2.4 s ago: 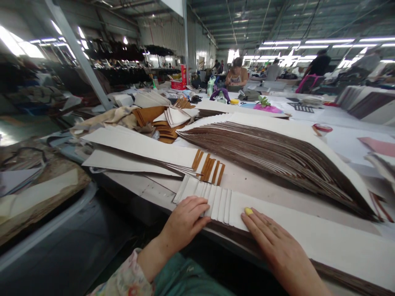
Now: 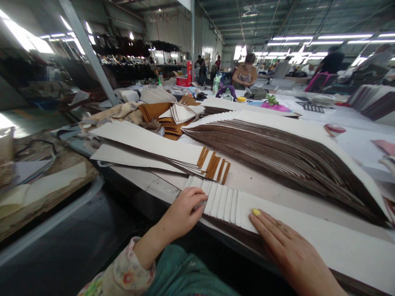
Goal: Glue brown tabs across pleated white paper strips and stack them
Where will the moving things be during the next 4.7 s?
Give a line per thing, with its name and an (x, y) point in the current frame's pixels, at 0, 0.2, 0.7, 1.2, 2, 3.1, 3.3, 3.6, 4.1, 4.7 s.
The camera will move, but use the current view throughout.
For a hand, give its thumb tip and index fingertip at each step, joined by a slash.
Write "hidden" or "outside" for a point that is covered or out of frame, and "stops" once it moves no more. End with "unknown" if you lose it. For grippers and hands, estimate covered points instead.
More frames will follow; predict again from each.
thick fanned bundle of white strips: (296, 229) (295, 227) (299, 228) (295, 225) (294, 224) (296, 226) (294, 224) (293, 224) (288, 224) (302, 228)
left hand: (202, 206)/(211, 200) (201, 209)/(210, 198) (221, 213)/(224, 206) (206, 214)/(215, 203) (203, 215)/(205, 197) (214, 213)/(221, 207) (209, 213)/(216, 208) (207, 213)/(214, 210) (198, 212)/(199, 203) (225, 218)/(237, 211)
right hand: (274, 237)/(252, 219) (272, 237)/(252, 219) (266, 234)/(251, 215) (278, 240)/(253, 219) (275, 239)/(252, 219) (271, 237)/(253, 218) (276, 239)/(253, 220) (274, 239)/(250, 220) (270, 239)/(250, 220) (272, 236)/(253, 219)

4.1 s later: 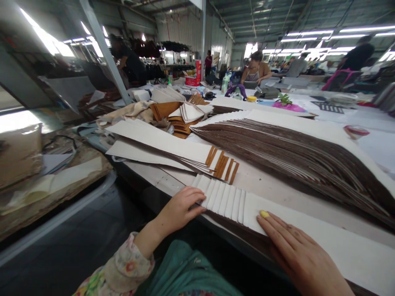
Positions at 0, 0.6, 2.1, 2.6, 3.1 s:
thick fanned bundle of white strips: (299, 228) (315, 232) outside outside hidden
left hand: (205, 209)/(207, 200) (233, 217)/(245, 211) (272, 191)/(310, 184) unknown

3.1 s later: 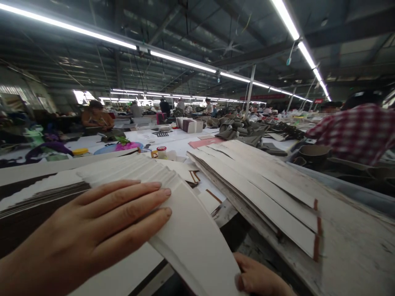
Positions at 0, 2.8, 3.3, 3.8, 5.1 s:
thick fanned bundle of white strips: (194, 243) (253, 157) (255, 159) (256, 157) hidden
thin bundle of white strips with brown tabs: (133, 267) (133, 267) (133, 267) (133, 267) outside
right hand: (241, 290)/(210, 267) (249, 152)/(250, 154) (247, 158)/(247, 156) (244, 147)/(245, 145) (114, 272)/(94, 275)

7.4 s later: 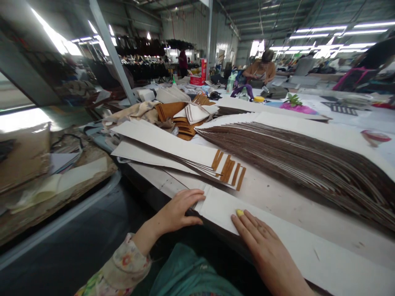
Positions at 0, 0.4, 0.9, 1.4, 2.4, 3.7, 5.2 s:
thin bundle of white strips with brown tabs: (293, 243) (293, 241) (295, 241) (294, 240) (300, 245) (267, 234) outside
left hand: (203, 222)/(206, 198) (201, 219)/(206, 202) (201, 216)/(205, 201) (201, 205)/(205, 202) (212, 218)/(213, 205) (275, 228)/(266, 215) outside
right hand: (257, 238)/(234, 219) (264, 243)/(240, 222) (261, 241)/(238, 220) (246, 238)/(239, 218) (258, 240)/(239, 221) (293, 250)/(299, 240) unknown

